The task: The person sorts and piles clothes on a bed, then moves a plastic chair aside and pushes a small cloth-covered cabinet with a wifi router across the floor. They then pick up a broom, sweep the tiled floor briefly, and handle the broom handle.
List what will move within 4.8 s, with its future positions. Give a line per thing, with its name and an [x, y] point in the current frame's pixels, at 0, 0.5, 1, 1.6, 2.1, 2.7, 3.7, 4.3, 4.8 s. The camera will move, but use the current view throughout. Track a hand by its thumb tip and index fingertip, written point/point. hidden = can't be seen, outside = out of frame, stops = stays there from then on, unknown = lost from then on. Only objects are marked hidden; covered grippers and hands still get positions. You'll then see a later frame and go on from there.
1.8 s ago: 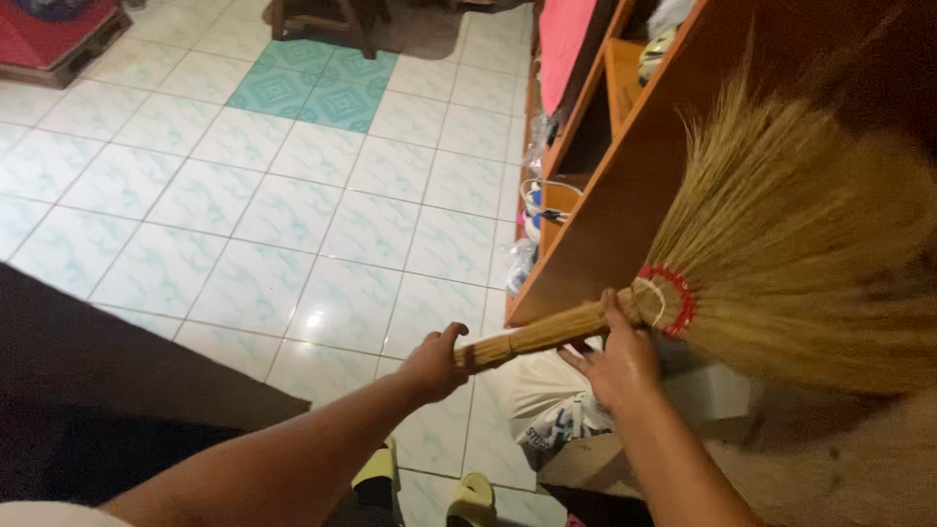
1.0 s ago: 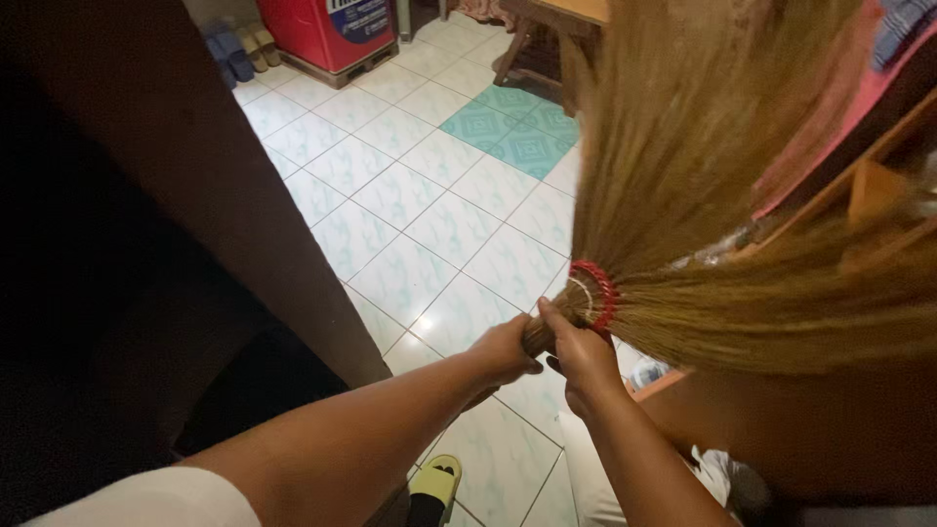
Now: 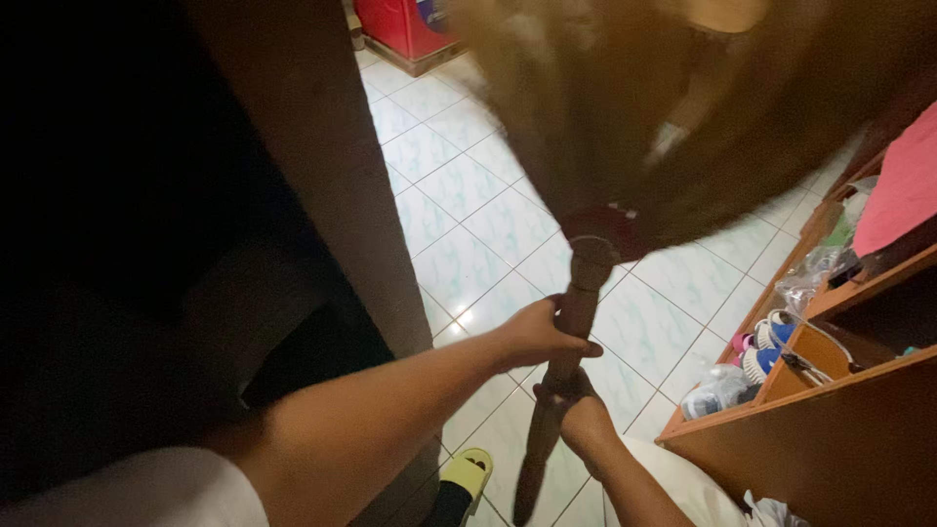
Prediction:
straw broom: [590, 266] [572, 282] [585, 293] [595, 229] [568, 268] [565, 271] [715, 260] [796, 428] [568, 402]
left hand: [595, 357]/[574, 317] [565, 356]/[566, 298] [571, 368]/[577, 315] [607, 321]/[590, 275] [588, 333]/[581, 303] [580, 319]/[576, 305] [541, 413]/[546, 356] [445, 348]/[464, 338] [501, 276]/[517, 273]
right hand: [546, 388]/[547, 373] [539, 383]/[552, 363] [534, 401]/[543, 373] [538, 431]/[556, 421] [557, 457]/[570, 438] [546, 389]/[566, 369] [552, 364]/[570, 363] [583, 355]/[593, 359] [581, 378]/[547, 380]

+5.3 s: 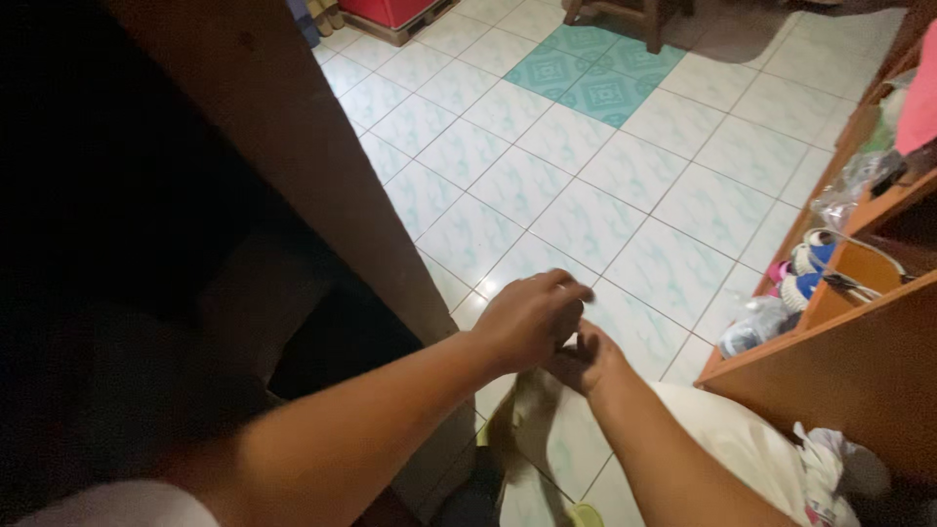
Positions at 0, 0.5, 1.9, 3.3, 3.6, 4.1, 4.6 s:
straw broom: [521, 392] [498, 357] [505, 415] outside outside outside outside
left hand: [568, 342]/[588, 304] [507, 366]/[519, 337] [491, 407]/[493, 359] [575, 517]/[578, 474] outside/[592, 505] outside/[578, 512] outside/[569, 505]
right hand: [561, 315]/[539, 320] [524, 379]/[510, 395] [522, 358]/[525, 370] [649, 504]/[643, 507] [615, 507]/[615, 512] outside outside

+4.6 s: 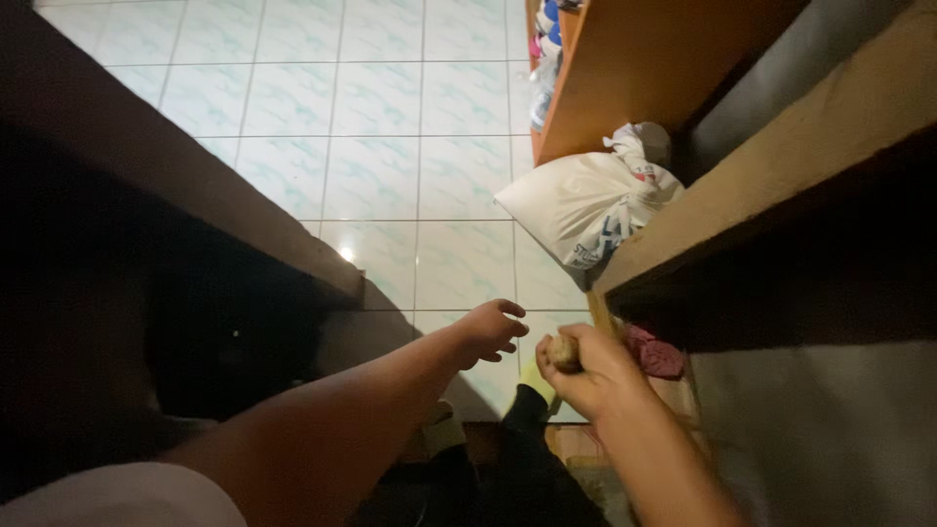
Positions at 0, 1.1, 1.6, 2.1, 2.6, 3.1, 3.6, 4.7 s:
straw broom: [586, 337] [552, 327] [464, 321] [356, 307] [302, 240] [284, 196] [281, 208] [290, 189]
left hand: [527, 331]/[523, 319] [534, 274]/[546, 247] [506, 238]/[480, 230] [412, 190]/[387, 168] [316, 107]/[237, 12] [277, 52]/outside [284, 60]/outside [287, 64]/outside
right hand: [570, 334]/[569, 338] [535, 226]/[520, 248] [523, 211]/[517, 229] [498, 200]/[524, 158] [402, 100]/[415, 4] [383, 53]/outside stops

